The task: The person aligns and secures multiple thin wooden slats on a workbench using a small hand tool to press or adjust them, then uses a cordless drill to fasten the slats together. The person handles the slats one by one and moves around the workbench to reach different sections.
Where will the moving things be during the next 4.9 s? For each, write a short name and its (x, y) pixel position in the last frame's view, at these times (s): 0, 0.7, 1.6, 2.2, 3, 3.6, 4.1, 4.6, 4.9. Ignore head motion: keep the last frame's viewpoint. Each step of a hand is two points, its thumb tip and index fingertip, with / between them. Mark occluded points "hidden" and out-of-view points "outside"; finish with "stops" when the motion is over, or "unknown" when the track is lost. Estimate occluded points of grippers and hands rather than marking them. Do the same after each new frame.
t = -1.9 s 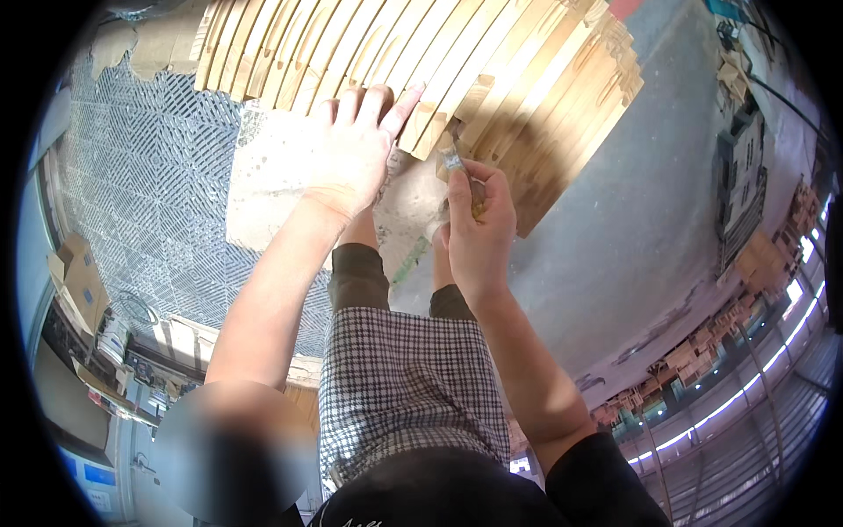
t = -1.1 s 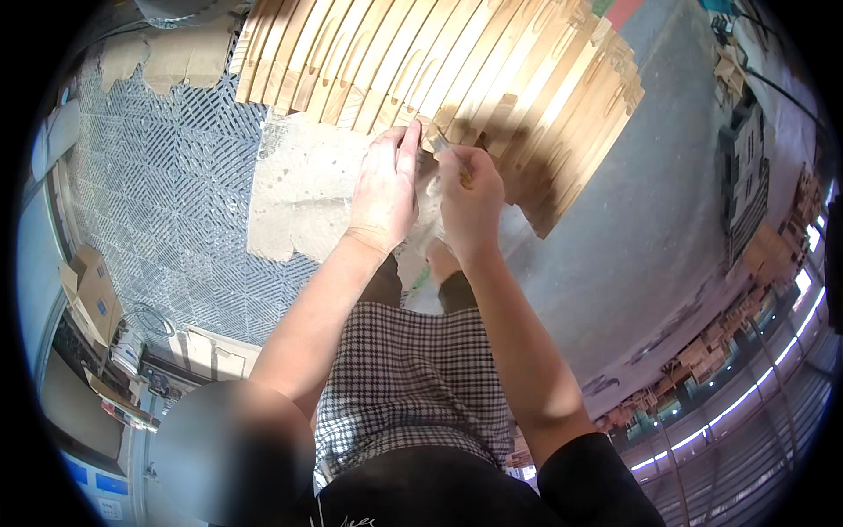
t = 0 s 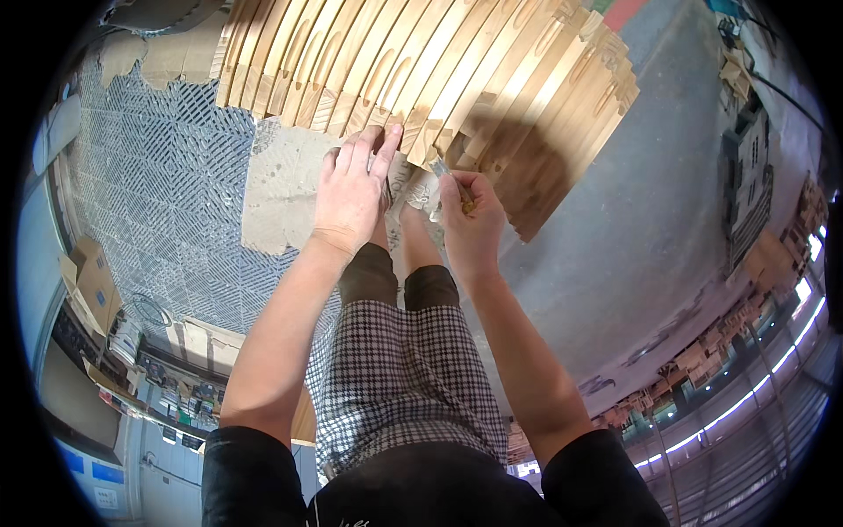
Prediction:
yellow-handled scraper knife: (452, 183) (454, 179) (447, 181) (448, 178) (443, 177) (456, 176) (436, 168) (391, 126) (390, 126)
left hand: (371, 176)/(401, 120) (374, 166)/(373, 105) (354, 153)/(390, 104) (384, 170)/(395, 109) (402, 163)/(398, 108) (371, 161)/(389, 109) (387, 161)/(389, 113) (344, 162)/(349, 105) (347, 160)/(360, 98)
right hand: (445, 179)/(445, 183) (447, 175)/(444, 178) (439, 177)/(437, 183) (442, 172)/(440, 177) (436, 169)/(434, 174) (447, 170)/(445, 175) (429, 163)/(426, 168) (383, 121)/(385, 125) (381, 120)/(384, 126)

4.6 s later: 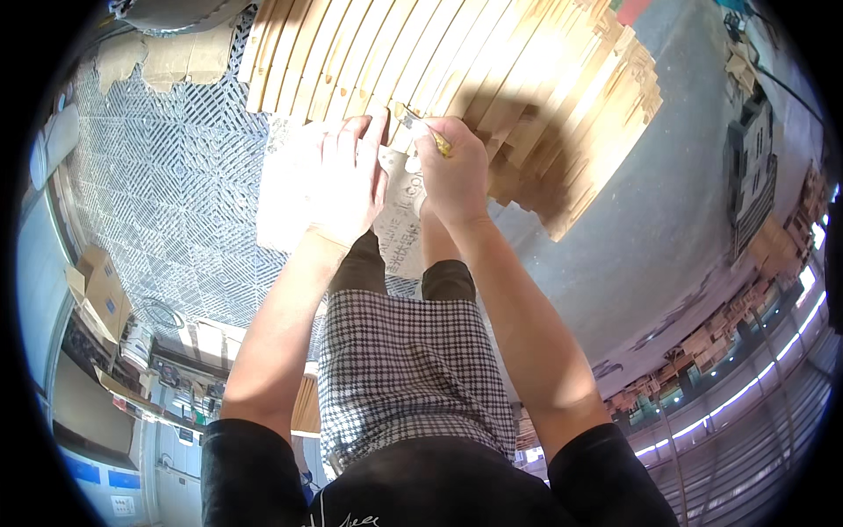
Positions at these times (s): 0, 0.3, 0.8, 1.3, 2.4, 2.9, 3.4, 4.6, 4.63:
yellow-handled scraper knife: (427, 130) (425, 131) (436, 147) (457, 162) (450, 152) (458, 175) (437, 175) (469, 190) (468, 190)
left hand: (377, 166)/(384, 109) (380, 163)/(396, 102) (378, 158)/(401, 99) (380, 160)/(412, 102) (369, 164)/(390, 110) (391, 194)/(407, 141) (382, 204)/(397, 158) (395, 194)/(410, 140) (395, 196)/(410, 142)
right hand: (419, 126)/(420, 129) (417, 124)/(418, 129) (430, 144)/(430, 148) (447, 158)/(445, 164) (443, 147)/(440, 154) (449, 166)/(445, 171) (426, 172)/(427, 173) (458, 193)/(455, 196) (456, 195)/(453, 199)

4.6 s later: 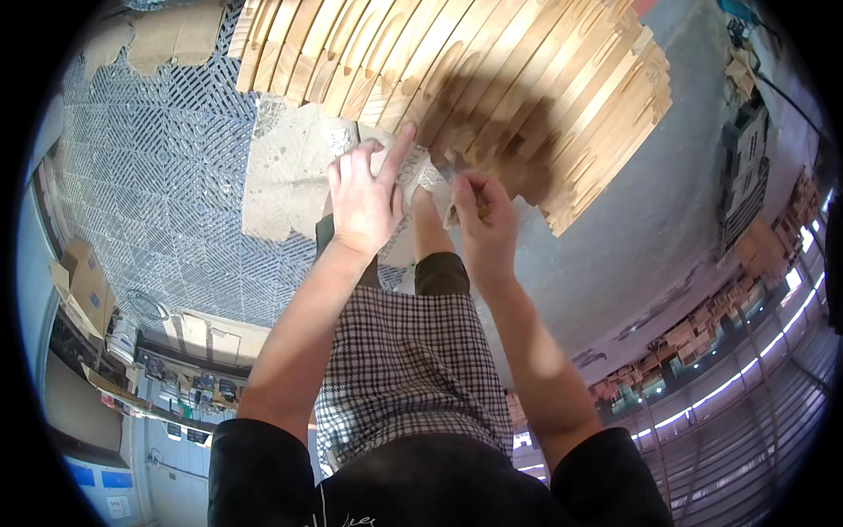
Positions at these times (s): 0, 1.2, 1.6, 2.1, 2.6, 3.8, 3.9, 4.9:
yellow-handled scraper knife: (469, 180) (467, 154) (464, 157) (452, 164) (458, 173) (463, 172) (466, 170) (423, 128)
left hand: (389, 185)/(408, 128) (406, 146)/(414, 85) (398, 150)/(402, 97) (384, 123)/(382, 63) (366, 131)/(378, 64) (356, 114)/(372, 63) (353, 109)/(378, 63) (367, 125)/(359, 68)
right hand: (456, 186)/(452, 190) (459, 149)/(452, 154) (459, 153)/(453, 157) (446, 152)/(439, 159) (449, 166)/(443, 169) (455, 165)/(449, 168) (458, 166)/(453, 168) (419, 126)/(412, 134)

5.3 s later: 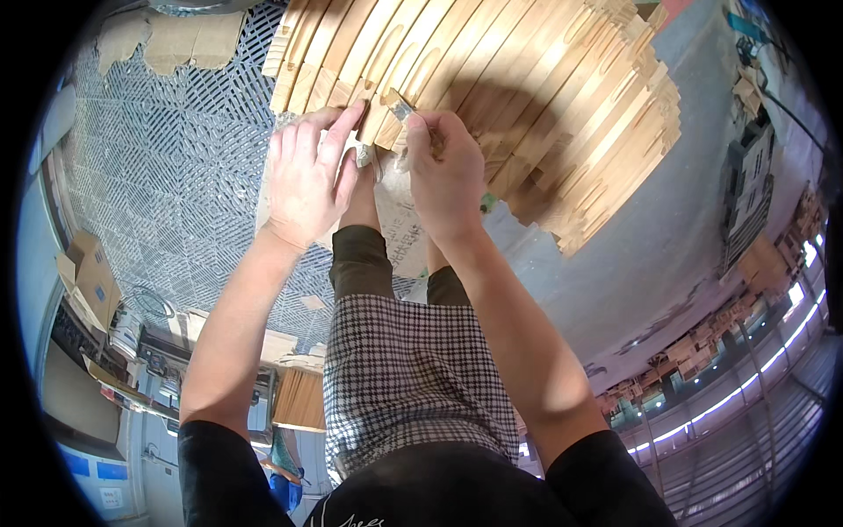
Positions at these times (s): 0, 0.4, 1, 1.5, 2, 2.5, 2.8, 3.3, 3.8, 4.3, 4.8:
yellow-handled scraper knife: (416, 124) (410, 126) (418, 122) (489, 183) (537, 207) (556, 213) (554, 210) (551, 207) (551, 211) (533, 209) (524, 211)
left hand: (346, 153)/(364, 103) (360, 158)/(387, 98) (342, 138)/(392, 86) (386, 156)/(410, 99) (431, 161)/(460, 99) (472, 157)/(463, 105) (460, 160)/(457, 105) (468, 153)/(440, 82) (422, 161)/(419, 98) (436, 135)/(428, 93) (414, 143)/(407, 87)
right hand: (413, 121)/(412, 126) (405, 120)/(407, 128) (416, 119)/(417, 128) (483, 184)/(481, 181) (539, 207)/(528, 202) (562, 210)/(548, 209) (564, 213)/(552, 212) (559, 209)/(545, 208) (559, 214)/(545, 214) (538, 213)/(525, 212) (532, 212)/(519, 208)

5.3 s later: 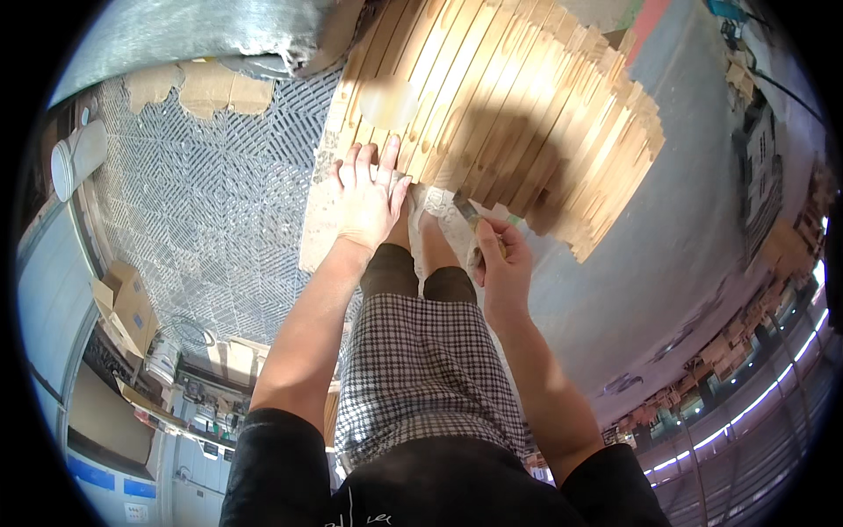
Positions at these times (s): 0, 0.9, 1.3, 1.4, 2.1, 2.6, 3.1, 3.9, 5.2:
yellow-handled scraper knife: (479, 223) (510, 106) hidden hidden hidden hidden hidden hidden (284, 188)
left hand: (405, 180)/(394, 136) (179, 73)/(169, 91) unknown
right hand: (483, 224)/(476, 224) (504, 113)/(505, 98) unknown

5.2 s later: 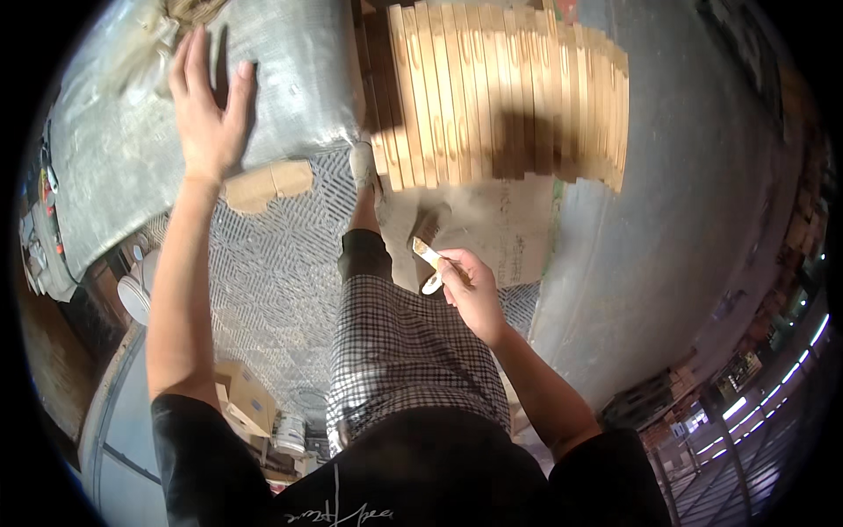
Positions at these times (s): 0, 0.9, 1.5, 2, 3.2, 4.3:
yellow-handled scraper knife: (440, 262) (432, 159) (432, 148) (432, 143) (448, 183) (460, 190)
left hand: (256, 62)/(208, 25) (405, 201)/(403, 176) (411, 188)/(405, 158) (411, 180)/(401, 147) (412, 175)/(406, 137) (416, 174)/(404, 139)
right hand: (440, 261)/(434, 256) (432, 174)/(427, 158) (429, 167)/(422, 146) (430, 167)/(427, 143) (443, 188)/(443, 174) (455, 192)/(454, 178)

